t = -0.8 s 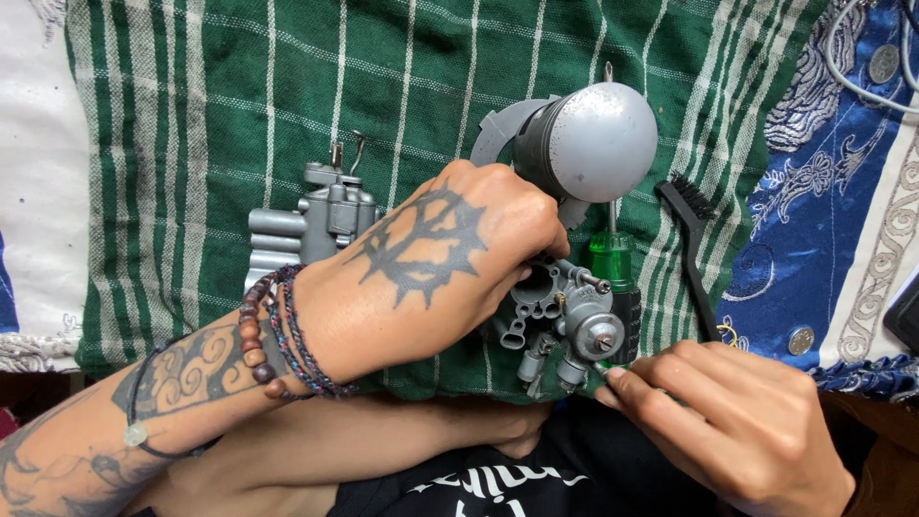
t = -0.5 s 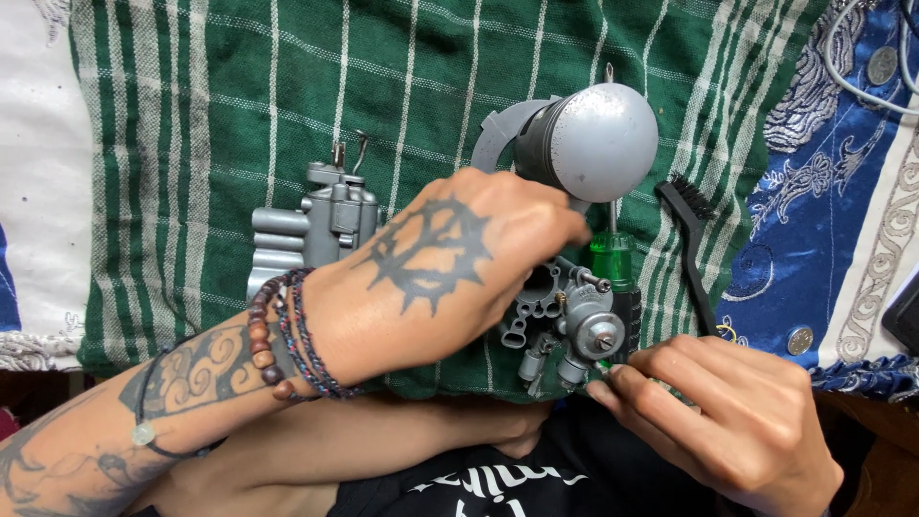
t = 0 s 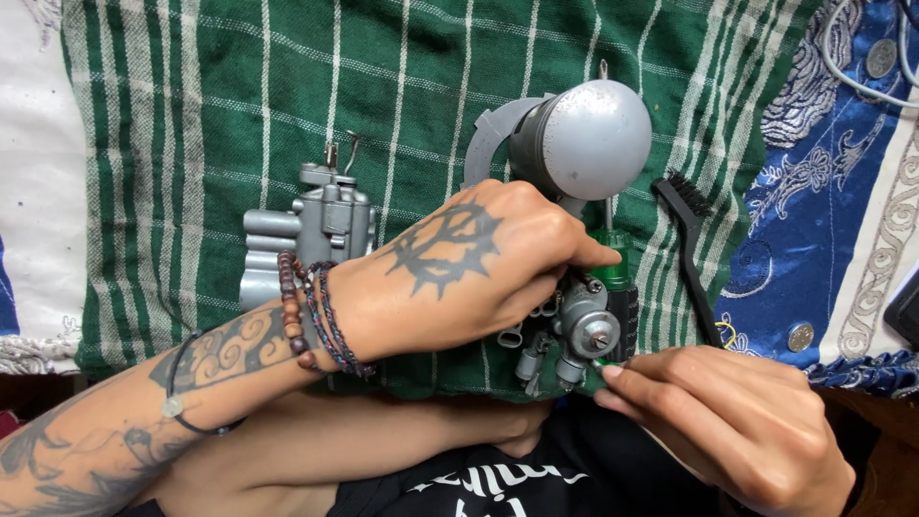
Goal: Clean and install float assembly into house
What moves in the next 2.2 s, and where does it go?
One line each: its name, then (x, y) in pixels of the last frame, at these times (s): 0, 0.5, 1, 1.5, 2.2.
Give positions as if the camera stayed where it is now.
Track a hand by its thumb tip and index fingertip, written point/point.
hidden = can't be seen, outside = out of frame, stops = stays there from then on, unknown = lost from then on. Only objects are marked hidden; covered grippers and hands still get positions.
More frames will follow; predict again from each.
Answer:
left hand: (553, 264)/(613, 257) (552, 251)/(637, 191) (547, 254)/(623, 199) (549, 272)/(623, 224) (587, 362)/(593, 277)
right hand: (602, 403)/(615, 383) (656, 424)/(603, 387) (625, 406)/(609, 379) (594, 405)/(628, 383) (600, 407)/(611, 376)

